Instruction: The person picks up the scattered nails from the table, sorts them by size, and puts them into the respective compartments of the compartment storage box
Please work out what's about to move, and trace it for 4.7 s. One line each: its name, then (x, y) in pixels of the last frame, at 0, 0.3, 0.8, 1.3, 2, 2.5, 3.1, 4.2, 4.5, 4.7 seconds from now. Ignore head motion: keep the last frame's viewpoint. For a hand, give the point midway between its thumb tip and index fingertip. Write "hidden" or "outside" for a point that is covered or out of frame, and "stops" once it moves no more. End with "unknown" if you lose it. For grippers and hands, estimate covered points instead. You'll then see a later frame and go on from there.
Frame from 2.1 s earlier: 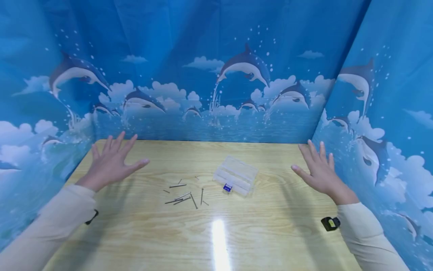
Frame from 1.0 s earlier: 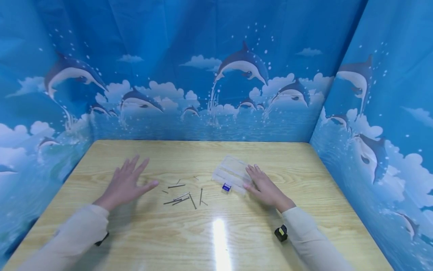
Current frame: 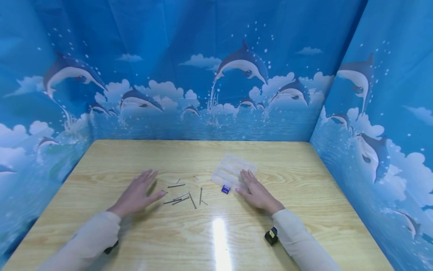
long metal nail: (176, 185) (176, 185) (176, 185) (176, 185) (176, 186) (176, 187) (172, 182) (215, 168) (222, 170) (225, 171)
left hand: (160, 182) (161, 183) (166, 185) (167, 186) (167, 188) (168, 188) (166, 184) (207, 167) (215, 168) (218, 169)

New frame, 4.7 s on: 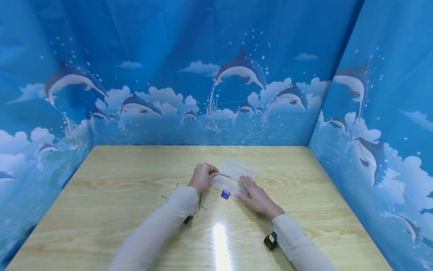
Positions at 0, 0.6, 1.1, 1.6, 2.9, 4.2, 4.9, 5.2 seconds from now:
left hand: (218, 173) (222, 173) (223, 175) (217, 172) (170, 199) (170, 207) stops

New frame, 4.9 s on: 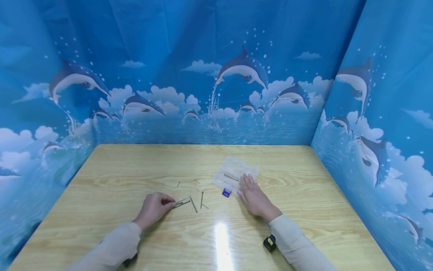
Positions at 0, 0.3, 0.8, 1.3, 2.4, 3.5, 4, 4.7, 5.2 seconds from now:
long metal nail: (183, 199) (183, 199) (182, 198) (183, 197) (215, 173) (229, 177) stops
left hand: (175, 204) (174, 204) (174, 203) (174, 197) (207, 172) (223, 173) (224, 173) (209, 173) (189, 184)

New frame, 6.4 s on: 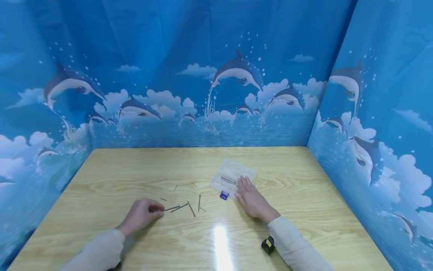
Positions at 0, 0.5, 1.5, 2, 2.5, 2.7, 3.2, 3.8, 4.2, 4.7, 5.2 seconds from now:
long metal nail: (171, 209) (172, 208) (172, 208) (187, 192) (202, 178) (211, 175) (224, 173) (227, 179) stops

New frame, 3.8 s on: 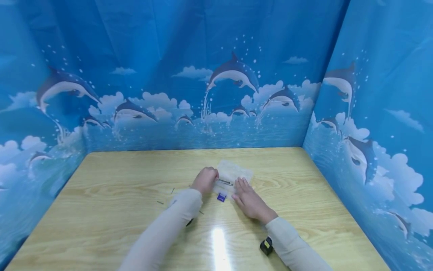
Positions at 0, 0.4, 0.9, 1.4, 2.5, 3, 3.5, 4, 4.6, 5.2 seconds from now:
left hand: (217, 179) (219, 178) (219, 177) (218, 176) (178, 197) (167, 210) (169, 217) (171, 216) (169, 216) (168, 208)

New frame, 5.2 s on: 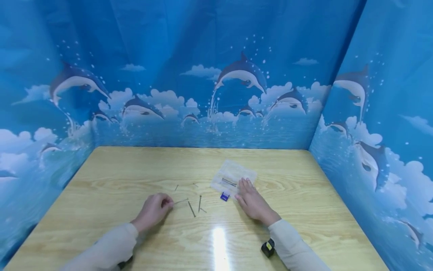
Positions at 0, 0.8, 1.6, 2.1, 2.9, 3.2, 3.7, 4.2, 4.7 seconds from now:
long metal nail: (180, 202) (194, 183) (220, 176) (228, 180) stops
left hand: (172, 205) (187, 184) (213, 176) (222, 176) (225, 178) (225, 177) (219, 176) (203, 183) (188, 198)

